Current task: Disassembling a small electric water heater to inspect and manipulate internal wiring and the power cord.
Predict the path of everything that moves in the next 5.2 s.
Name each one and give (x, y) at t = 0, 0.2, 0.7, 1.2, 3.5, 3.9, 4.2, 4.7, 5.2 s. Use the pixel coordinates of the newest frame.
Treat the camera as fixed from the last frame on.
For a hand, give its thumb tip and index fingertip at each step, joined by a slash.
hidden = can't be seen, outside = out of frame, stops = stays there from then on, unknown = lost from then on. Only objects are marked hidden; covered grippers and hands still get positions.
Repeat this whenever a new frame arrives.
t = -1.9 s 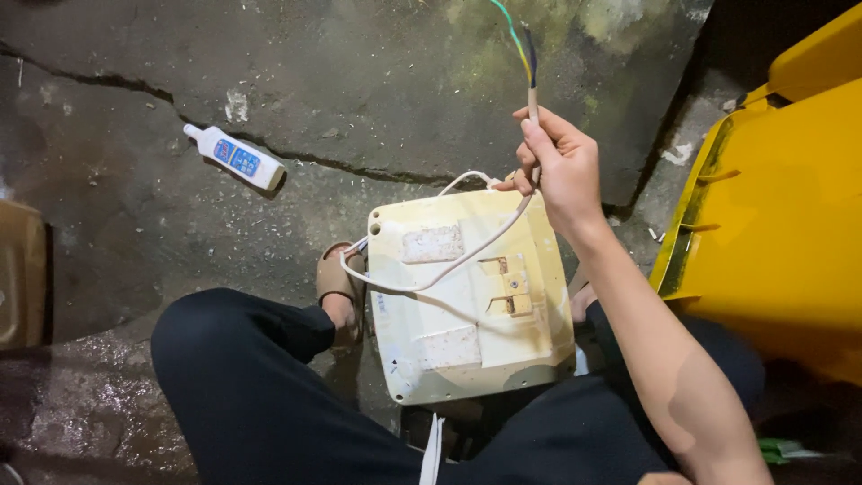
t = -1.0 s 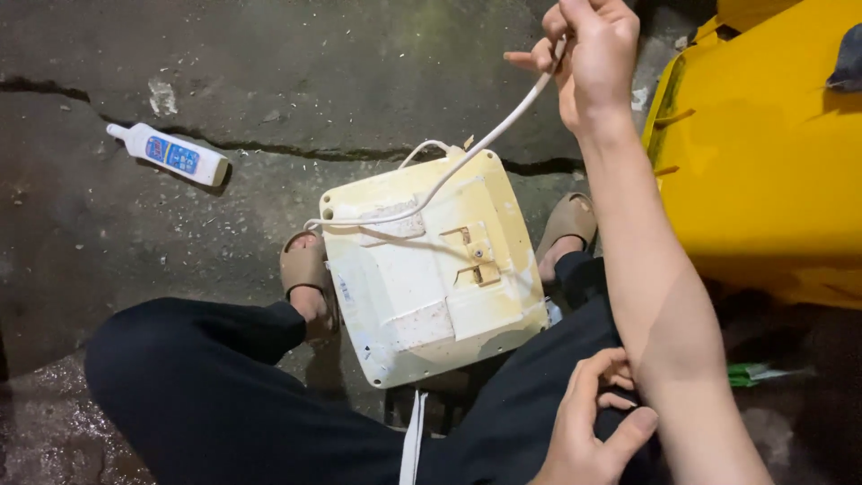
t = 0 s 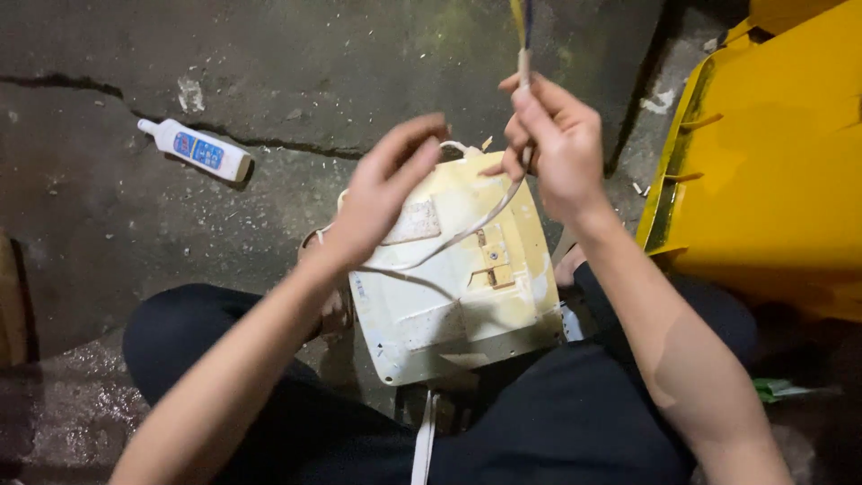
white power cord with exposed colored wires: (496, 212) (471, 239) (450, 254) (440, 261) (435, 241) (435, 239) (435, 239) (432, 265) (428, 257)
left hand: (437, 149)/(446, 119) (454, 141)/(462, 103) (455, 134)/(458, 93) (419, 99)/(424, 85) unknown
right hand: (515, 96)/(499, 87) (471, 142)/(457, 108) (451, 169)/(432, 154) (430, 195)/(412, 180) (428, 137)/(417, 142) (428, 138)/(416, 141) (427, 135)/(419, 146) (436, 147)/(430, 153) (415, 159)/(402, 164)

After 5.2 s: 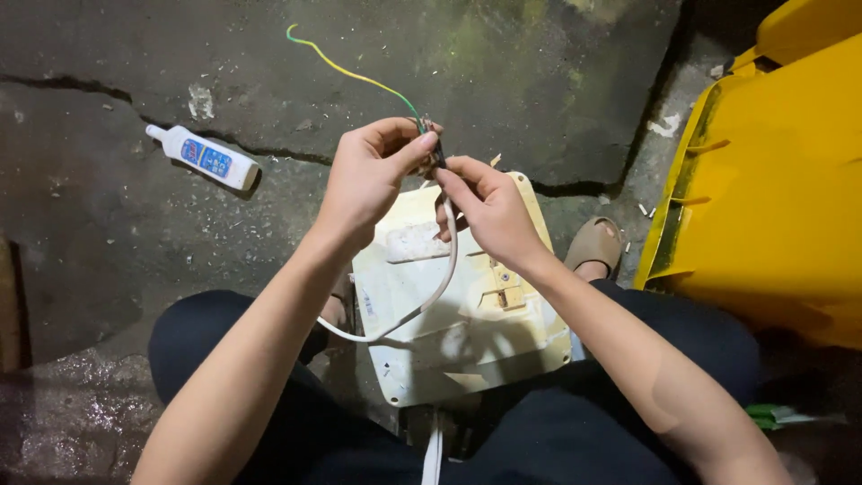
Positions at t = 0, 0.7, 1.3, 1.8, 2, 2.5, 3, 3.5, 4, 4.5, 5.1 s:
white power cord with exposed colored wires: (450, 272) (467, 282) (456, 280) (441, 268) (439, 259) (435, 277) (461, 285) (464, 290) (471, 296) (469, 299) (466, 308)
left hand: (435, 138)/(436, 133) (446, 162)/(449, 151) (437, 121)/(437, 124) (371, 98)/(363, 99) (355, 84)/(342, 95) (418, 101)/(413, 118) (448, 123)/(458, 124) (463, 138)/(468, 142) (465, 144)/(469, 150) (463, 160)/(465, 154) (457, 161)/(462, 155)
right hand: (442, 173)/(428, 177) (439, 200)/(435, 222) (454, 188)/(437, 204) (386, 169)/(383, 197) (372, 165)/(373, 186) (418, 186)/(416, 215) (456, 206)/(441, 236) (454, 202)/(454, 223) (449, 202)/(453, 241) (451, 204)/(451, 245) (452, 215)/(445, 241)

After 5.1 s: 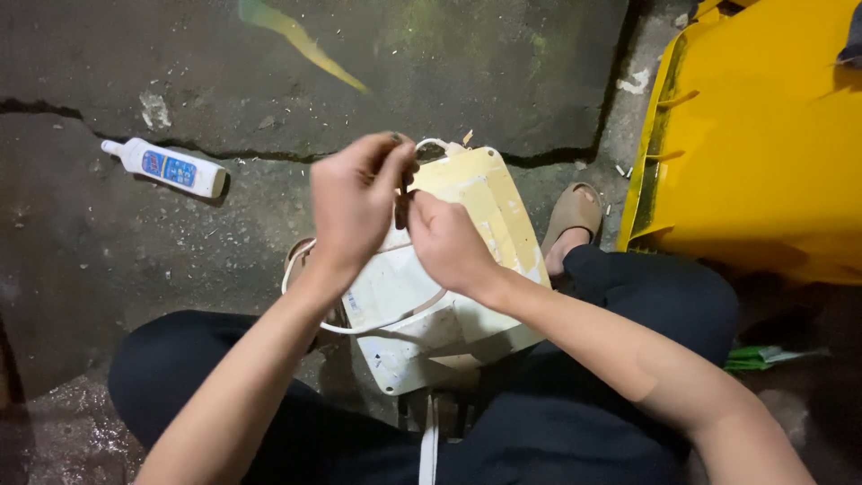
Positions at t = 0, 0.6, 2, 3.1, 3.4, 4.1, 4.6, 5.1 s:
left hand: (408, 148)/(413, 142) (428, 169)/(426, 166) (421, 148)/(417, 145) (428, 148)/(429, 147) (432, 152)/(429, 142) (420, 147)/(424, 147) (411, 138)/(414, 138) (403, 141)/(404, 129)
right hand: (413, 204)/(410, 231) (416, 229)/(428, 244) (411, 204)/(416, 245) (416, 209)/(427, 244) (416, 207)/(429, 243) (415, 204)/(428, 244) (407, 197)/(423, 238) (406, 188)/(427, 227)

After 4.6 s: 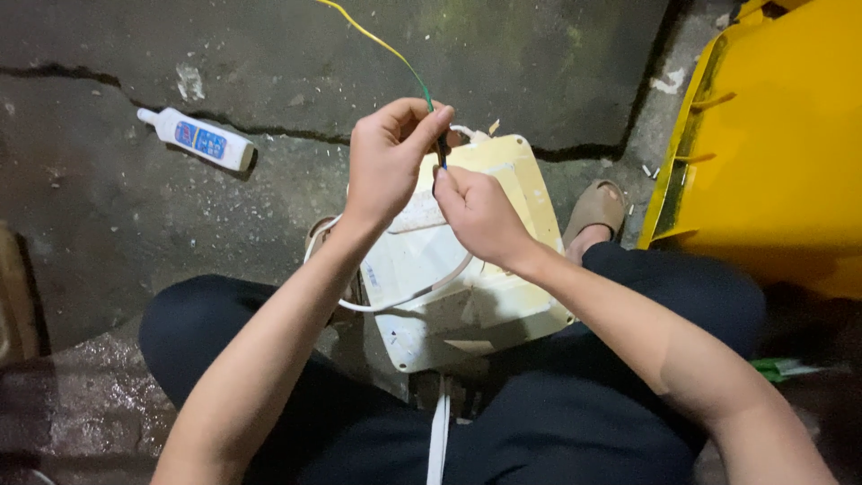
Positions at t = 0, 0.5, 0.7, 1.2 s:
left hand: (450, 113)/(452, 114) (442, 116)/(444, 104) (412, 100)/(413, 46) (424, 142)/(439, 133)

